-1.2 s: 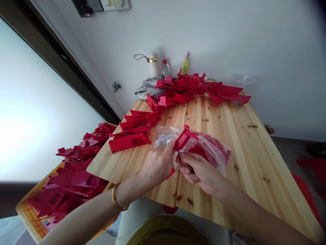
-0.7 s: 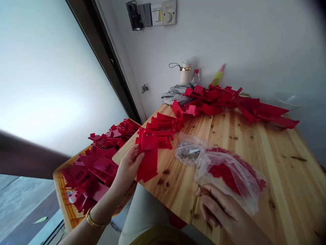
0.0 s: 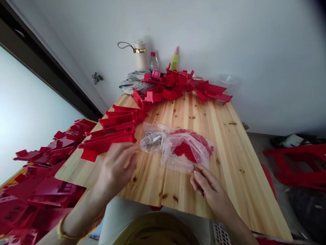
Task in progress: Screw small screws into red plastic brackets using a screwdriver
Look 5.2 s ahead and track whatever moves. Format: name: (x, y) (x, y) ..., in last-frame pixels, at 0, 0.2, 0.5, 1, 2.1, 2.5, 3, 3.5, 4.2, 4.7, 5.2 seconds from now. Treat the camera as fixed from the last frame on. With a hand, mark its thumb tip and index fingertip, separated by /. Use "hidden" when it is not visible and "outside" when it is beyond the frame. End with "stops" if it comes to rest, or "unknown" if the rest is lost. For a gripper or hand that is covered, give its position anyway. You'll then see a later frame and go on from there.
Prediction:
orange-handled screwdriver: (196, 174) (204, 178) (205, 180) (193, 173) (182, 170) (179, 170) (173, 163) (174, 165) (192, 162) (194, 162) (198, 158)
red plastic bracket: (154, 97) (154, 97) (154, 97) (154, 97) (154, 97) (154, 97) (154, 97) (154, 97) (154, 97) (166, 94) (153, 118)
left hand: (136, 153)/(142, 146) (178, 158)/(182, 159) (177, 155)/(178, 157) (180, 163)/(182, 161) (153, 145)/(155, 148) (154, 145)/(155, 146) (163, 148)/(162, 151) (169, 153)/(166, 156) (158, 85)/(150, 88) (161, 100)/(159, 103) (168, 110)/(169, 111)
right hand: (195, 170)/(189, 174) (203, 169)/(196, 172) (205, 170)/(196, 174) (189, 171)/(182, 168) (176, 170)/(173, 173) (174, 169)/(171, 172) (169, 162)/(166, 165) (171, 164)/(167, 164) (189, 163)/(183, 157) (191, 164)/(183, 159) (195, 158)/(188, 160)

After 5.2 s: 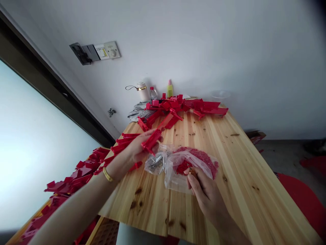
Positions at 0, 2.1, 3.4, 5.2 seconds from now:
orange-handled screwdriver: (193, 174) (177, 195) hidden hidden
red plastic bracket: (152, 141) (147, 172) hidden hidden
stack of red plastic brackets: (121, 146) (121, 146) (109, 179) (16, 244)
left hand: (160, 134)/(163, 134) (145, 172)/(149, 160) (70, 208)/(90, 187) unknown
right hand: (190, 175)/(185, 178) (170, 196)/(176, 208) (119, 159)/(126, 157) (36, 228)/(44, 219)

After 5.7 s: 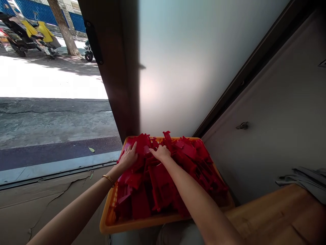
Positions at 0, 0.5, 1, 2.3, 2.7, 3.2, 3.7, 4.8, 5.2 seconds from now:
left hand: (137, 153)/(136, 143) (157, 159)/(157, 150) unknown
right hand: (152, 148)/(159, 146) (218, 164)/(210, 160) unknown

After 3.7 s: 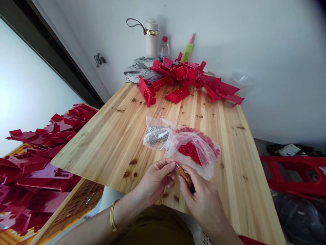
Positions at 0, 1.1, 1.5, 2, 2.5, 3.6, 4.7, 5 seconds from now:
orange-handled screwdriver: (185, 178) (186, 181) (184, 172) (181, 167) (180, 167) (171, 177) (169, 174) (171, 171)
tiny red plastic cap: (177, 163) hidden hidden hidden hidden hidden hidden (158, 162)
left hand: (176, 163)/(176, 167) (168, 168)/(174, 161) (161, 140)/(165, 143) (163, 138)/(164, 140) (105, 148)/(107, 149) (107, 174)/(114, 175) (151, 173)/(161, 167) (155, 161)/(161, 158)
right hand: (184, 177)/(180, 165) (183, 183)/(176, 173) (180, 173)/(175, 168) (177, 167)/(174, 163) (175, 169)/(174, 163) (165, 180)/(165, 173) (167, 176)/(163, 170) (167, 174)/(163, 168)

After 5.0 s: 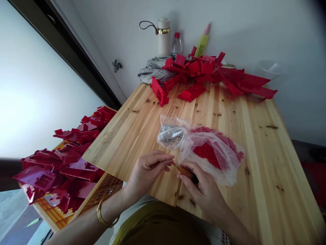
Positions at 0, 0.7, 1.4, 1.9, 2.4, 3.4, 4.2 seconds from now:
orange-handled screwdriver: (187, 173) (188, 175) (189, 177) (200, 162) (198, 153) (178, 146) (172, 145)
red plastic bracket: (159, 91) (159, 91) (159, 91) (159, 90) (146, 102) (168, 131) (160, 133)
tiny red plastic cap: (173, 162) (174, 164) (177, 169) (194, 151) (189, 144) hidden hidden
left hand: (170, 161)/(176, 159) (172, 162)/(174, 161) (171, 165)/(178, 158) (163, 88)/(155, 83) (143, 100)/(147, 100) (165, 144)/(164, 131) (158, 144)/(157, 133)
right hand: (182, 175)/(179, 169) (184, 176)/(180, 169) (183, 177)/(180, 173) (199, 165)/(193, 158) (195, 156)/(189, 150) (180, 151)/(176, 143) (164, 145)/(164, 150)

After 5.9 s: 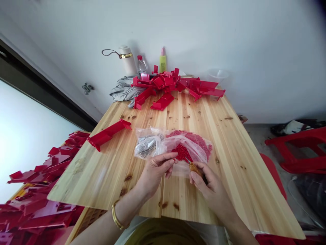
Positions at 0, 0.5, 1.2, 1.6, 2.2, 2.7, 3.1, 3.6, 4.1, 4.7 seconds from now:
orange-handled screwdriver: (197, 171) (187, 177) (183, 178) (180, 169) (173, 167) (168, 167) (169, 166) (176, 160) (175, 160) (173, 160)
red plastic bracket: (144, 97) (144, 97) (144, 97) (144, 97) (144, 97) (144, 97) (144, 97) (144, 97) (145, 99) (159, 140)
tiny red plastic cap: hidden hidden (167, 167) (170, 161) (162, 159) (156, 160) (157, 158) (168, 153) hidden hidden
left hand: (175, 161)/(177, 155) (168, 166)/(170, 163) (166, 167)/(167, 165) (155, 162)/(158, 156) (151, 150)/(154, 151) (153, 156)/(155, 160) (155, 156)/(156, 158) (155, 124)/(157, 119) (146, 101)/(143, 100) (155, 153)/(156, 141)
right hand: (191, 172)/(188, 168) (183, 179)/(180, 172) (180, 179)/(177, 173) (177, 171)/(174, 166) (169, 168)/(167, 163) (164, 168)/(162, 164) (166, 169)/(163, 163) (173, 162)/(170, 157) unknown

